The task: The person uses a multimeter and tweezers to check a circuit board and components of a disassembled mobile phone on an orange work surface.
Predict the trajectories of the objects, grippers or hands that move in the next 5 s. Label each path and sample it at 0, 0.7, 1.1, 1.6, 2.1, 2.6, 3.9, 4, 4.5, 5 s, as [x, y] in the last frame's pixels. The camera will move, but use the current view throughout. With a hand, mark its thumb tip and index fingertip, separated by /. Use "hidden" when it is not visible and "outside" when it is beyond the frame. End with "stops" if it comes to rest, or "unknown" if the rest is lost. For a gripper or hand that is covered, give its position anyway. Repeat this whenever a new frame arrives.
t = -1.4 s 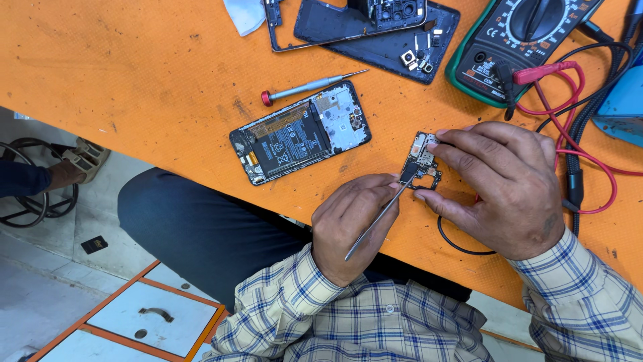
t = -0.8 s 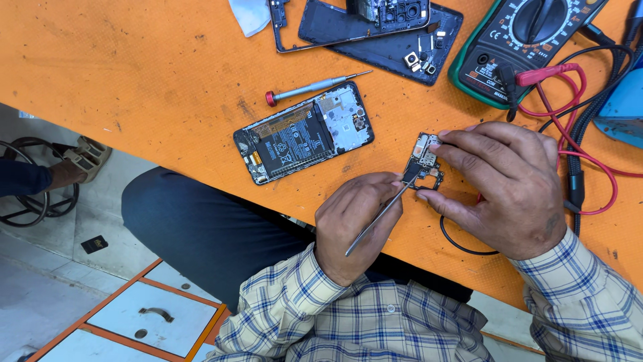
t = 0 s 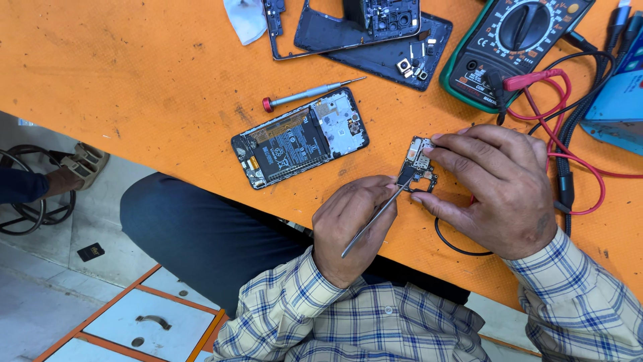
metal tweezers: [376, 217] [375, 222] [374, 224] [377, 221] [359, 214] [369, 223] stops
left hand: [395, 197]/[388, 189] [393, 200]/[386, 194] [394, 202]/[388, 194] [396, 200]/[389, 192] [388, 196]/[371, 184] [388, 200]/[382, 190] [394, 201]/[386, 196] stops

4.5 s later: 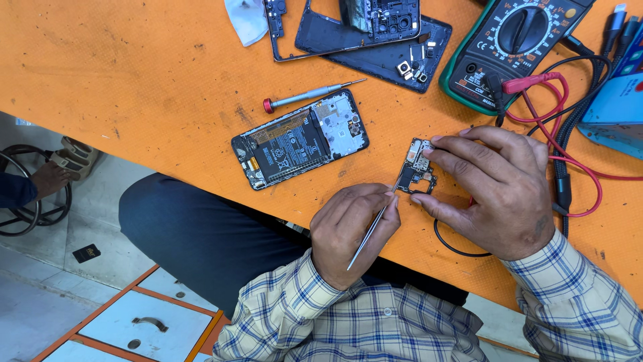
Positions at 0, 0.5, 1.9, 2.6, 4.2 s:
metal tweezers: [374, 225] [373, 225] [388, 159] [382, 140] [382, 140]
left hand: [394, 203]/[386, 199] [395, 202]/[386, 197] [374, 192]/[360, 173] [262, 96]/[238, 77] unknown
right hand: [416, 198]/[432, 151] [416, 198]/[432, 150] [424, 191]/[433, 142] [425, 185]/[437, 134] [427, 192]/[454, 121]

